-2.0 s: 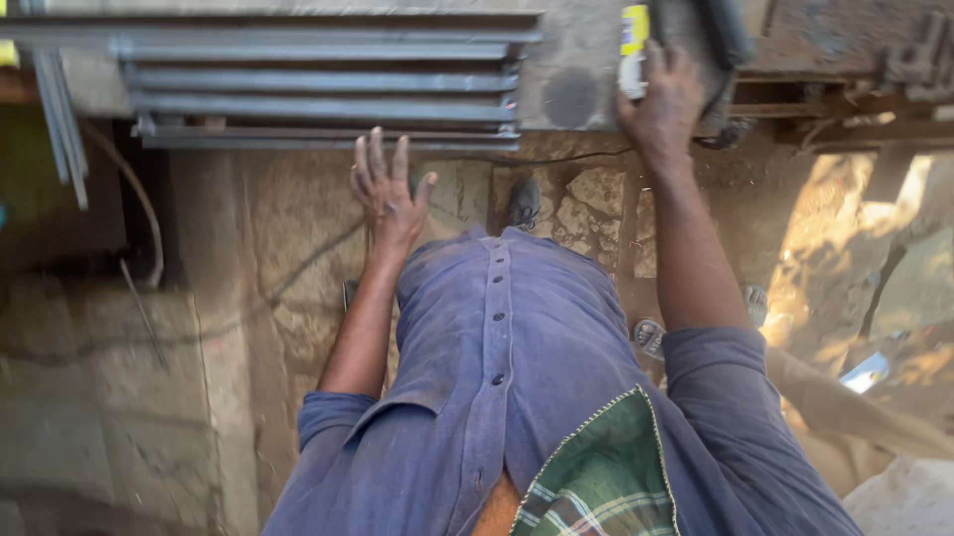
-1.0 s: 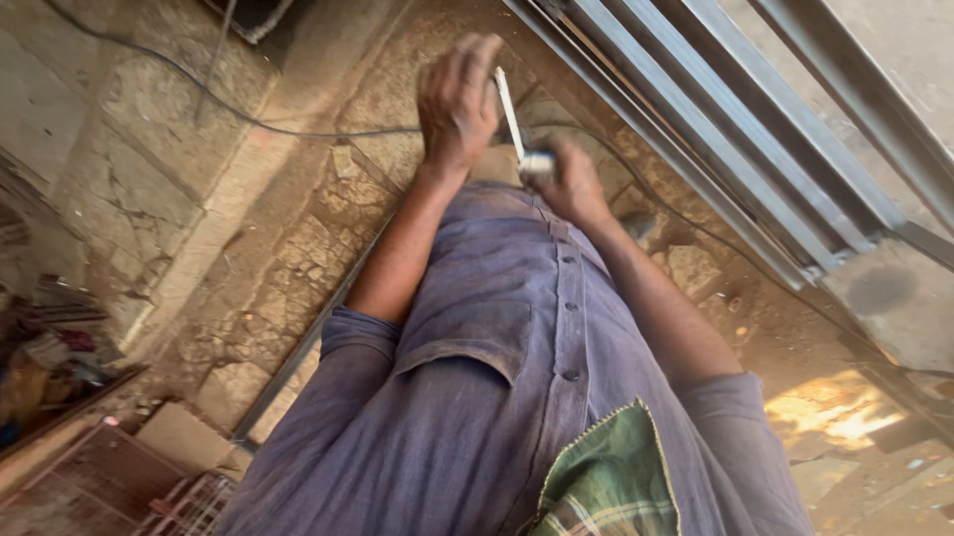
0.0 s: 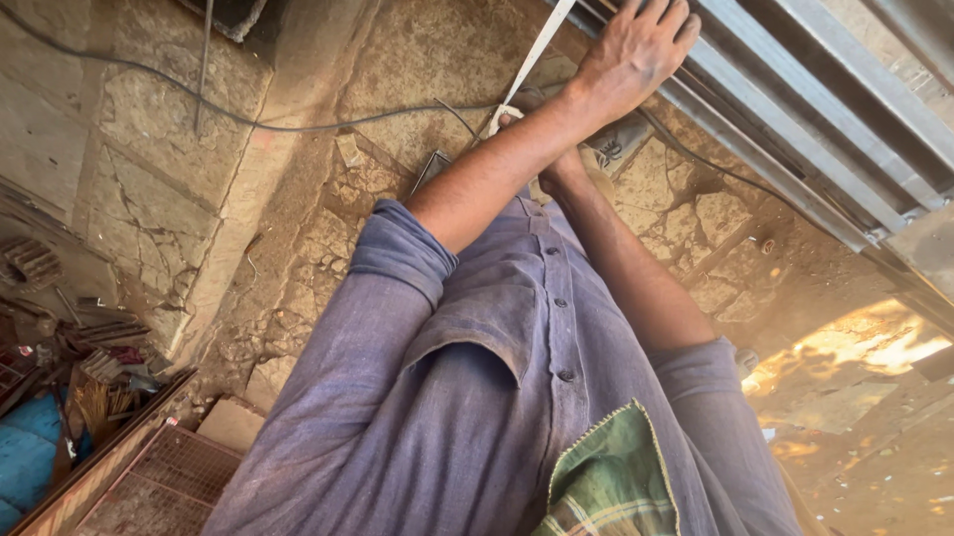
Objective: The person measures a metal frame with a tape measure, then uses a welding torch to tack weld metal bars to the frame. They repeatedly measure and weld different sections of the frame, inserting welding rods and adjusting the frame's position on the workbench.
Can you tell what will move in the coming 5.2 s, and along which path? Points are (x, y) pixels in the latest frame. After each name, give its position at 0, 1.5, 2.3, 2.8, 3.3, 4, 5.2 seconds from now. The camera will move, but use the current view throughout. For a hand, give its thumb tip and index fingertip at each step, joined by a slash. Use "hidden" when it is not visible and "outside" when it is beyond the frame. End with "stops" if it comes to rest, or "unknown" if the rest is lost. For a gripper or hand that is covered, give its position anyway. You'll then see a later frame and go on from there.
white tape measure: (507, 121) (506, 117) (524, 99) (524, 97) (523, 95) (539, 73) (543, 72)
right hand: (503, 124)/(505, 116) (507, 120)/(509, 111) (520, 93)/(518, 88) (522, 90)/(523, 75) (521, 90)/(520, 88) (538, 60)/(540, 43) (540, 57)/(541, 40)

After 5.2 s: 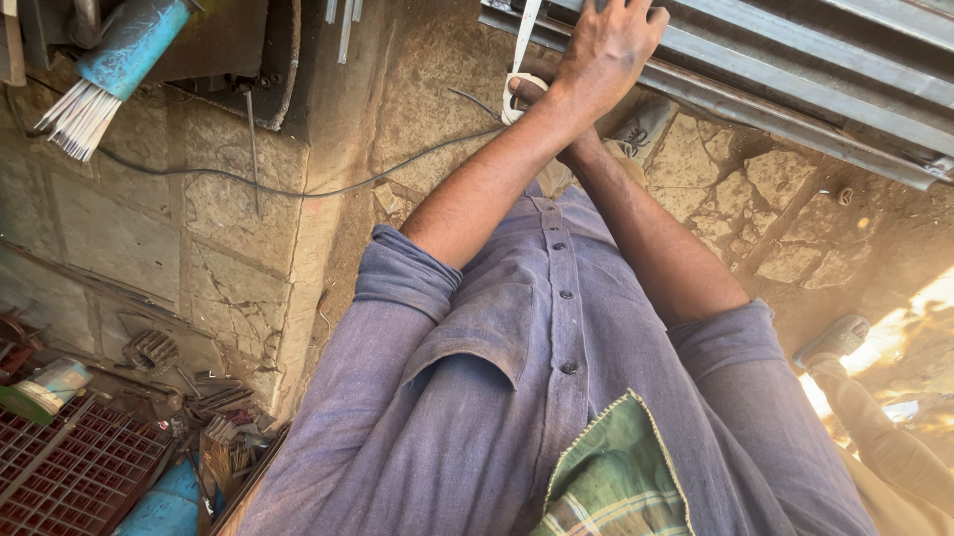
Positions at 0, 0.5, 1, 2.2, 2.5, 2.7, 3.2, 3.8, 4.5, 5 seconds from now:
white tape measure: (522, 97) (522, 98) (522, 97) (507, 122) (505, 123) (505, 124) (507, 123) (506, 122) (521, 96) (502, 133)
right hand: (514, 85)/(515, 68) (515, 88)/(516, 79) (514, 85)/(515, 73) (501, 113)/(498, 114) (498, 111)/(498, 115) (496, 111)/(496, 111) (499, 110)/(497, 114) (496, 111)/(496, 118) (511, 83)/(515, 70) (496, 127)/(495, 115)

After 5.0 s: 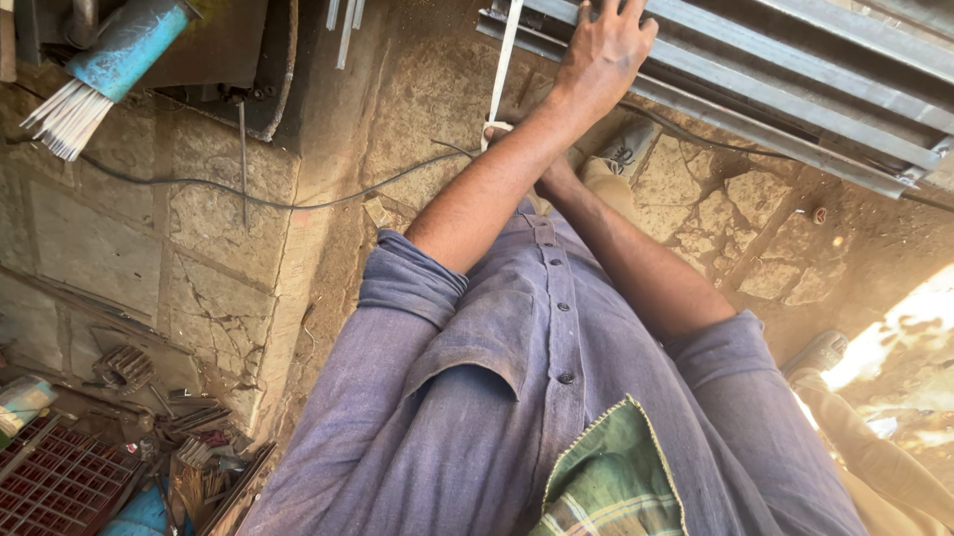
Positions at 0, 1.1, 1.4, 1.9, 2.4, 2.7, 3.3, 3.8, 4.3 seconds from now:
white tape measure: (496, 136) (487, 141) (488, 143) (493, 138) (626, 214) (893, 224) outside stops
black welding electrode holder: hidden hidden hidden hidden hidden hidden hidden outside (933, 245)
left hand: (620, 31)/(631, 23) (621, 31)/(632, 26) (620, 28)/(633, 23) (630, 23)/(638, 22) (636, 69)/(654, 27) (633, 76)/(645, 32) (631, 80)/(646, 34) (633, 82)/(645, 37) (625, 73)/(639, 32)
right hand: (490, 129)/(489, 118) (485, 146)/(487, 144) (495, 150)/(499, 147) (497, 145)/(496, 144) (628, 216)/(630, 184) (897, 225)/(934, 206) unknown

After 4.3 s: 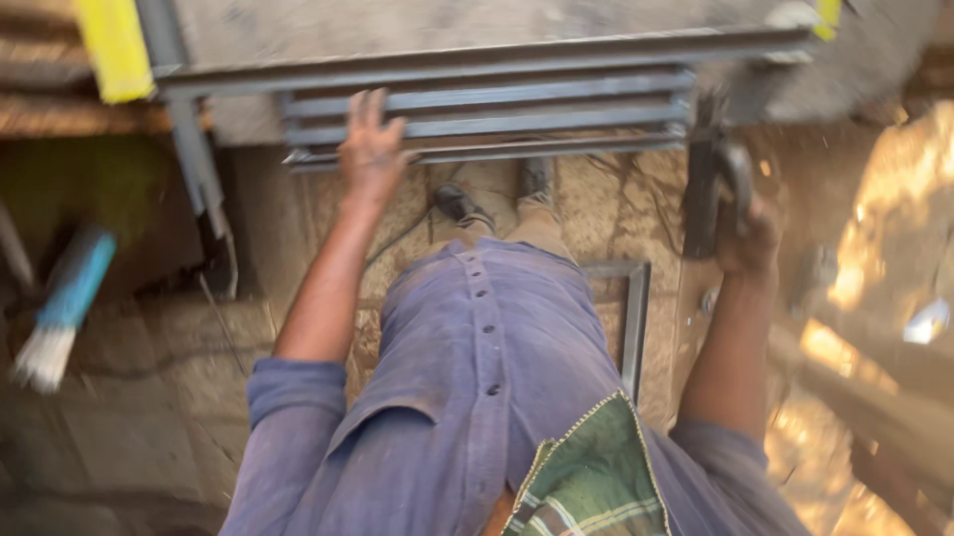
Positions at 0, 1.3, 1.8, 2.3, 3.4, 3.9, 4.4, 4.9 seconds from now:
black welding electrode holder: (707, 186) (438, 108) (561, 200) (780, 211) (884, 149) (833, 187) (570, 210) (347, 147)
left hand: (412, 159)/(400, 131) (398, 131)/(400, 137) (411, 136)/(404, 122) (420, 155)/(411, 116) (418, 158)/(409, 121) (416, 156)/(406, 120) (415, 152)/(404, 113) (397, 139)/(388, 106)
right hand: (757, 209)/(722, 175) (428, 72)/(433, 85) (584, 234)/(566, 186) (795, 222)/(797, 183) (855, 156)/(924, 122) (848, 189)/(837, 165) (620, 229)/(569, 186) (342, 194)/(367, 106)

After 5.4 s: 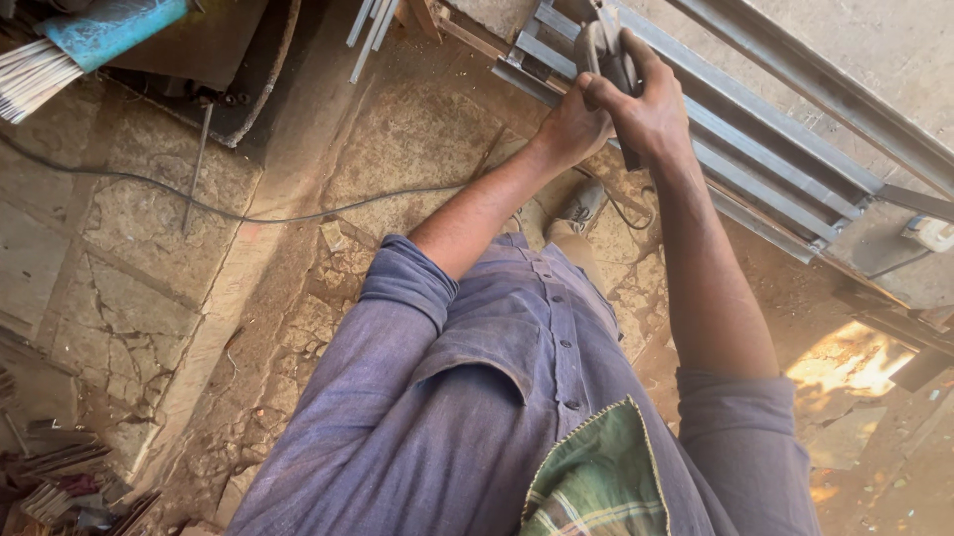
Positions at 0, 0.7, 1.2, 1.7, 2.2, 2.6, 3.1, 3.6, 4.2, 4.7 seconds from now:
black welding electrode holder: (608, 63) (611, 71) (606, 70) (603, 66) (597, 71) (591, 71) (590, 87) (599, 77) (715, 277) (676, 283)
left hand: (630, 101)/(637, 101) (618, 95)/(632, 71) (627, 104)/(629, 60) (623, 113)/(625, 91) (626, 111)/(634, 99) (621, 120)/(629, 102) (619, 124)/(625, 98) (629, 115)/(624, 78) (609, 103)/(617, 93) (463, 144)/(435, 115)
right hand: (588, 89)/(631, 33) (585, 113)/(626, 30) (581, 115)/(626, 27) (588, 111)/(623, 30) (584, 114)/(619, 40) (578, 117)/(608, 48) (569, 127)/(607, 47) (582, 124)/(614, 49) (750, 321)/(721, 265) (715, 324)/(697, 273)

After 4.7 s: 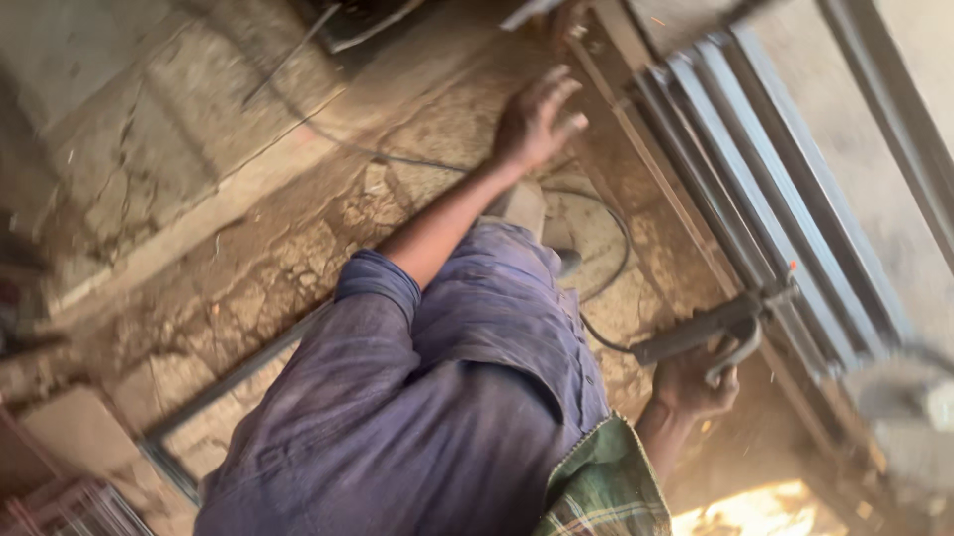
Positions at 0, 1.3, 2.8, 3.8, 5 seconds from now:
black welding electrode holder: (713, 328) (644, 242) (689, 409) (701, 483) (691, 494)
long welding rod: hidden hidden hidden (915, 432) outside
left hand: (580, 119)/(569, 82) outside (893, 137)/(887, 115) (856, 491)/(865, 492) outside
right hand: (736, 376)/(734, 328) (669, 278)/(667, 247) (697, 441)/(709, 404) (698, 509)/(721, 470) (676, 516)/(709, 483)

